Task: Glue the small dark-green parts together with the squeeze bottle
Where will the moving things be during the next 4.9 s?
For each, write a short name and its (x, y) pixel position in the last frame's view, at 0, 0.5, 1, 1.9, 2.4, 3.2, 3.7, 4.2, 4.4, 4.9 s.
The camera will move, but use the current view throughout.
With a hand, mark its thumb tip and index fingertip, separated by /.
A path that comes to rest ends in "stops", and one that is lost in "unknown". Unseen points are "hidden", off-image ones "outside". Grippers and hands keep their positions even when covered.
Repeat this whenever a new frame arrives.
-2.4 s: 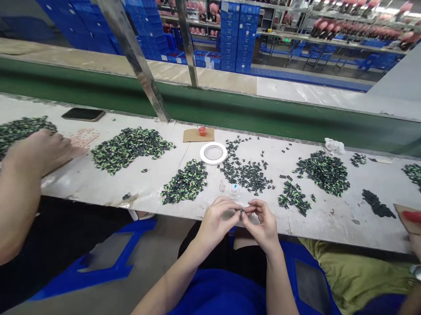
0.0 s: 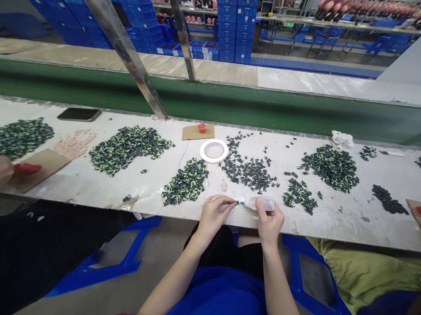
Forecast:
small squeeze glue bottle with blue tip: (261, 204) (261, 204) (272, 201) (231, 186) stops
small dark-green plastic part: (237, 203) (237, 202) (239, 204) (235, 208) (236, 202) (241, 202) (246, 204) (248, 206) (247, 207) hidden
left hand: (233, 204)/(234, 203) (233, 204)/(234, 203) (234, 205)/(236, 204) (231, 210)/(235, 208) (235, 205)/(237, 202) (240, 205)/(242, 203) (245, 207)/(243, 196) (244, 209)/(244, 197) (245, 211)/(245, 197) (207, 185)/(205, 183)
right hand: (257, 199)/(257, 202) (258, 199)/(258, 203) (270, 198)/(270, 199) (262, 191)/(262, 193) (255, 195)/(254, 195) (244, 201)/(242, 202) (249, 207)/(247, 206) (250, 211)/(248, 203) (250, 212)/(249, 207) (262, 198)/(267, 190)

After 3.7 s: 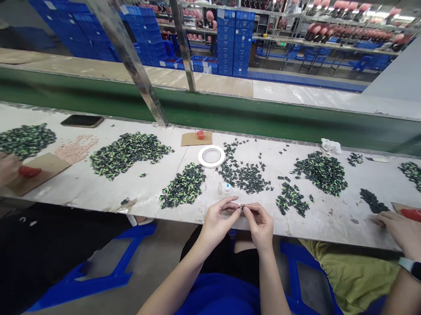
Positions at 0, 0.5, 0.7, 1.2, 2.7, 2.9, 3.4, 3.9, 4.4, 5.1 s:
small squeeze glue bottle with blue tip: (227, 188) (227, 188) (227, 188) (227, 188) (261, 206) (255, 204) (254, 202) (254, 203) (254, 202) (256, 197)
left hand: (241, 210)/(239, 199) (240, 212)/(240, 200) (240, 214)/(240, 201) (203, 189)/(202, 187) (228, 204)/(231, 198) (228, 203)/(230, 199) stops
right hand: (244, 209)/(242, 209) (245, 213)/(244, 206) (245, 214)/(244, 210) (256, 201)/(261, 193) (256, 201)/(257, 205) (251, 201)/(252, 205) (250, 199)/(250, 202) (250, 198)/(250, 203) (250, 197)/(251, 203) (252, 200)/(260, 200)

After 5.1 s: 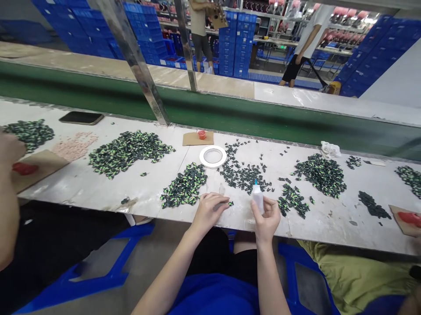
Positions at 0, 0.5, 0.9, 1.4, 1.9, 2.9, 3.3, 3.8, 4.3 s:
small squeeze glue bottle with blue tip: (257, 198) (236, 191) stops
small dark-green plastic part: (231, 204) (228, 205) (227, 201) (236, 205) (238, 210) (242, 222) (264, 232) (284, 205) (283, 183)
left hand: (228, 206)/(229, 202) (224, 204)/(227, 205) (223, 204)/(227, 200) (230, 206)/(238, 203) (233, 207)/(240, 209) (233, 217)/(246, 223) (261, 227)/(268, 231) (283, 203)/(284, 202) (279, 184)/(281, 181)
right hand: (253, 201)/(261, 201) (251, 193)/(251, 191) (249, 192)/(247, 192) (241, 209)/(235, 206) (240, 213)/(234, 212) (244, 224)/(243, 227) (266, 233)/(265, 238) (330, 156)/(334, 153) (335, 141)/(333, 144)

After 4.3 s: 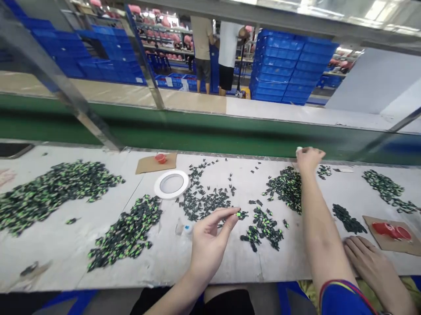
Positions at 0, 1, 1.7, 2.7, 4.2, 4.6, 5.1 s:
crumpled white tissue: (300, 151) (215, 305) (212, 291) (215, 292) (309, 162) stops
small dark-green plastic part: (241, 214) (223, 254) (222, 257) (228, 256) (217, 259) (211, 257) (205, 261)
left hand: (235, 217)/(239, 212) (221, 262)/(226, 247) (212, 262)/(222, 255) (221, 263)/(230, 255) (208, 266)/(212, 257) (202, 259)/(211, 255) (196, 261)/(204, 261)
right hand: (301, 151)/(301, 153) (240, 277)/(240, 280) (228, 265)/(228, 269) (231, 271)/(229, 273) (260, 212)/(259, 204) (215, 263)/(212, 246) (212, 265)/(207, 267)

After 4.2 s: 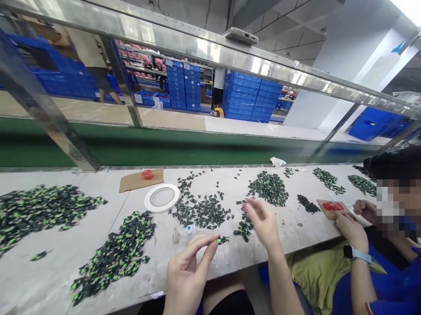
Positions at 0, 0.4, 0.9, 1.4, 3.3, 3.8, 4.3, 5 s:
left hand: (216, 245)/(217, 240) (211, 239)/(218, 235) (207, 242)/(213, 241) (209, 242)/(215, 242) unknown
right hand: (247, 204)/(244, 200) (220, 242)/(216, 231) (219, 243)/(215, 246) (219, 245)/(215, 248) (278, 165)/(278, 162) (276, 171)/(271, 172) (244, 227)/(246, 213) (186, 239)/(194, 229)

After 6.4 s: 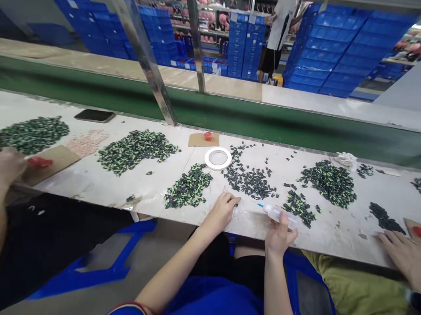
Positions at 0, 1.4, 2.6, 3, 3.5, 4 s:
small squeeze glue bottle with blue tip: (280, 216) (261, 209) (257, 199) (239, 194) stops
left hand: (230, 203)/(241, 199) (235, 206)/(235, 203) (236, 208)/(237, 204) (234, 209)/(236, 208) (236, 211)/(239, 209) (232, 207)/(236, 205)
right hand: (281, 211)/(276, 214) (257, 201)/(256, 208) (250, 203)/(262, 199) (234, 201)/(241, 187) (253, 197)/(251, 198) (244, 207)/(241, 202)

